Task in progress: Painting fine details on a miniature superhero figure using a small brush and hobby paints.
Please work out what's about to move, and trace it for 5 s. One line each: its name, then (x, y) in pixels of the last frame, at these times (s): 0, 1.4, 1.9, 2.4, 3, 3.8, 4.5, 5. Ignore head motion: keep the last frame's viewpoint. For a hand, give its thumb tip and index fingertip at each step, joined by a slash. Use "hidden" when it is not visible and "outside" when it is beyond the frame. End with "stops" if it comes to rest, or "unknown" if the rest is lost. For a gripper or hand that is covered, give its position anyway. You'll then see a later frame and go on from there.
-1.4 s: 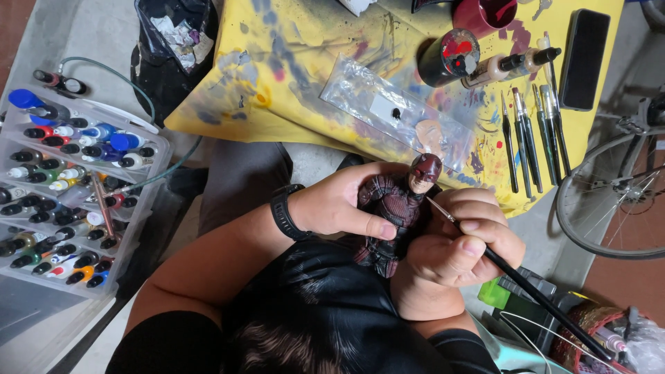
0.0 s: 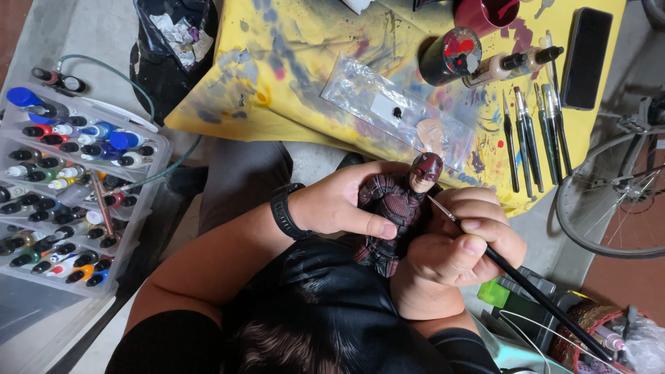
dark red superhero figure: (398, 211) (397, 210) (396, 207) (395, 204) (395, 204) (385, 198) (329, 186) (283, 195)
long black fine paintbrush: (519, 278) (517, 275) (528, 260) (538, 235) (538, 235) (491, 254) (461, 248) (448, 256)
left hand: (393, 231)/(418, 173) (392, 229)/(417, 173) (390, 223)/(413, 171) (393, 216)/(411, 166) (393, 216)/(409, 166) (387, 227)/(401, 159) (349, 214)/(340, 148) (302, 216)/(290, 160)
right hand: (481, 243)/(469, 229) (479, 240)/(469, 227) (495, 228)/(479, 218) (494, 198)/(477, 194) (498, 202)/(481, 196) (479, 229)/(481, 219) (441, 224)/(449, 217) (426, 233)/(431, 226)

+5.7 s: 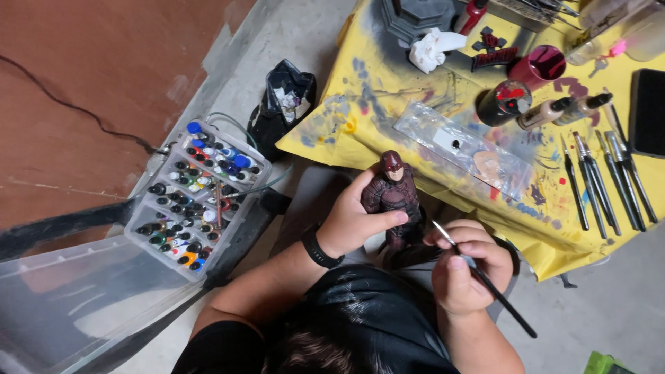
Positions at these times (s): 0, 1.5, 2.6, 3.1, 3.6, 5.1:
long black fine paintbrush: (483, 278) (449, 259) stops
left hand: (404, 215)/(397, 170) (428, 221)/(411, 171) (433, 222)/(415, 173) stops
right hand: (455, 257)/(464, 250) (417, 222)/(426, 222) stops

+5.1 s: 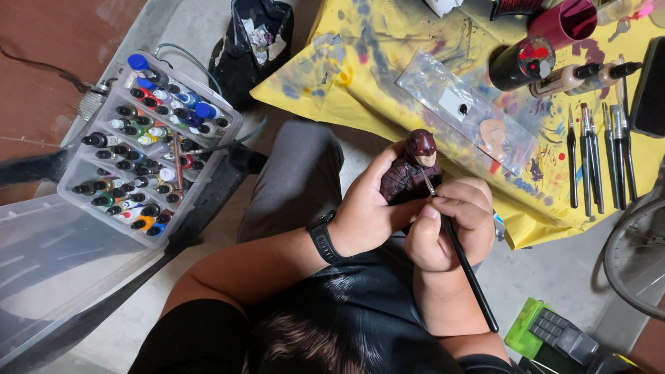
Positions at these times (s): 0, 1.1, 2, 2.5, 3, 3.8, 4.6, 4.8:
dark red superhero figure: (410, 175) (410, 174) (410, 174) (410, 174) (410, 175) (406, 169) (396, 170) (392, 165)
long black fine paintbrush: (459, 249) (459, 248) (458, 247) (459, 248) (459, 248) (481, 243) (482, 229) (486, 228)
left hand: (443, 203)/(429, 146) (440, 202)/(425, 146) (441, 203)/(427, 146) (441, 204)/(429, 148) (442, 204)/(429, 147) (434, 194)/(421, 138) (418, 190)/(400, 133) (409, 186)/(387, 130)
right hand: (429, 205)/(436, 205) (428, 205)/(435, 205) (427, 202)/(435, 201) (429, 203)/(436, 202) (429, 204)/(438, 203) (449, 204)/(455, 204) (452, 193)/(460, 196) (455, 192)/(466, 194)

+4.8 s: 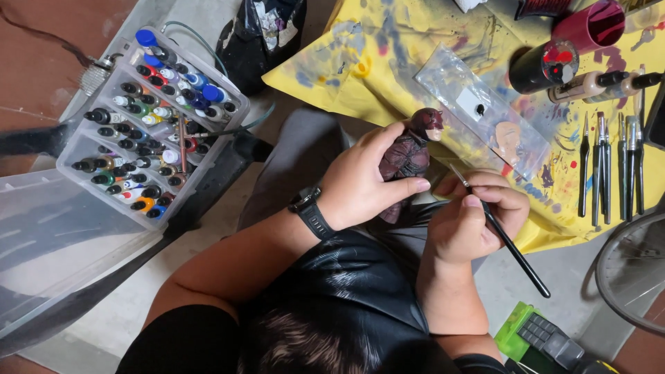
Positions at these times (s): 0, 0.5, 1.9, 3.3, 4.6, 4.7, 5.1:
dark red superhero figure: (407, 161) (396, 150) (396, 165) (412, 169) (407, 162) (419, 174) (442, 163)
long black fine paintbrush: (499, 231) (506, 230) (509, 232) (517, 156) (608, 204) (612, 213) (626, 243)
left hand: (424, 184)/(405, 124) (408, 177)/(396, 113) (427, 178)/(407, 125) (405, 152)/(415, 129) (386, 155)/(403, 116) (400, 165)/(427, 132) (432, 167)/(461, 123)
right hand: (470, 192)/(480, 196) (478, 193)/(488, 196) (483, 197)/(490, 197) (502, 127)/(503, 126) (623, 219)/(609, 224) (627, 211)/(639, 210) (640, 225)/(662, 214)

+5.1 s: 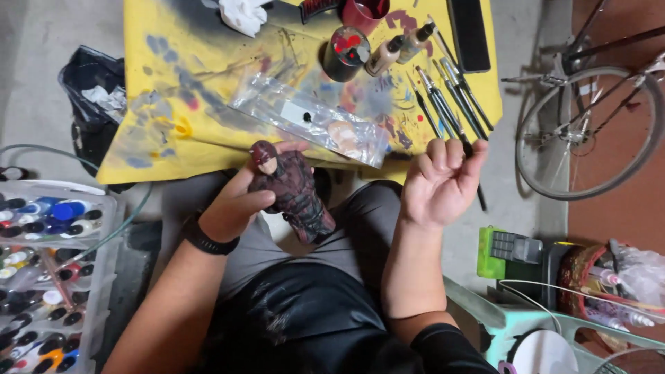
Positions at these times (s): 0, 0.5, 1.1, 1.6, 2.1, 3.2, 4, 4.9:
dark red superhero figure: (292, 190) (309, 183) (319, 187) (321, 163) (304, 164) (299, 168) (293, 160) (286, 158)
long black fine paintbrush: (476, 177) (442, 178) (480, 211) (367, 307) (345, 319) (349, 285) (355, 279) (352, 273)
left hand: (279, 201)/(295, 145) (296, 184)/(312, 138) (305, 200)/(311, 135) (306, 181)/(277, 124) (273, 176)/(256, 123) (300, 196)/(246, 138) (306, 189)/(244, 137) (307, 184)/(238, 136)
right hand: (479, 157)/(484, 143) (438, 154)/(430, 146) (481, 194)/(476, 173) (346, 317)/(340, 306) (339, 328)/(321, 314) (318, 263)/(334, 245) (314, 253)/(326, 238) (316, 248)/(326, 234)

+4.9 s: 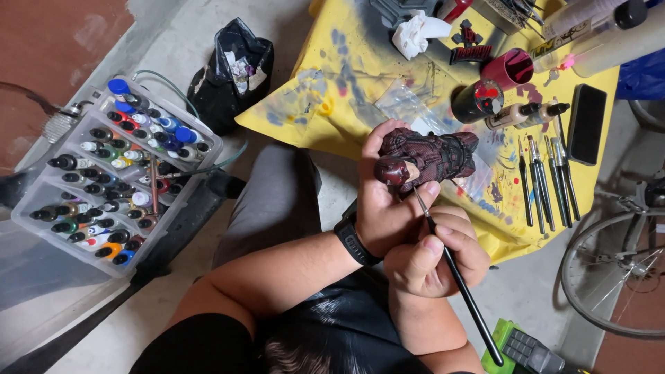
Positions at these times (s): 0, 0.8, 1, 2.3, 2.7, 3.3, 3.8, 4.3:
right hand: (433, 239)/(439, 233) (433, 234)/(438, 228) (431, 234)/(437, 228) (428, 232)/(435, 226) (428, 232)/(434, 226) (425, 231)/(433, 225) stops

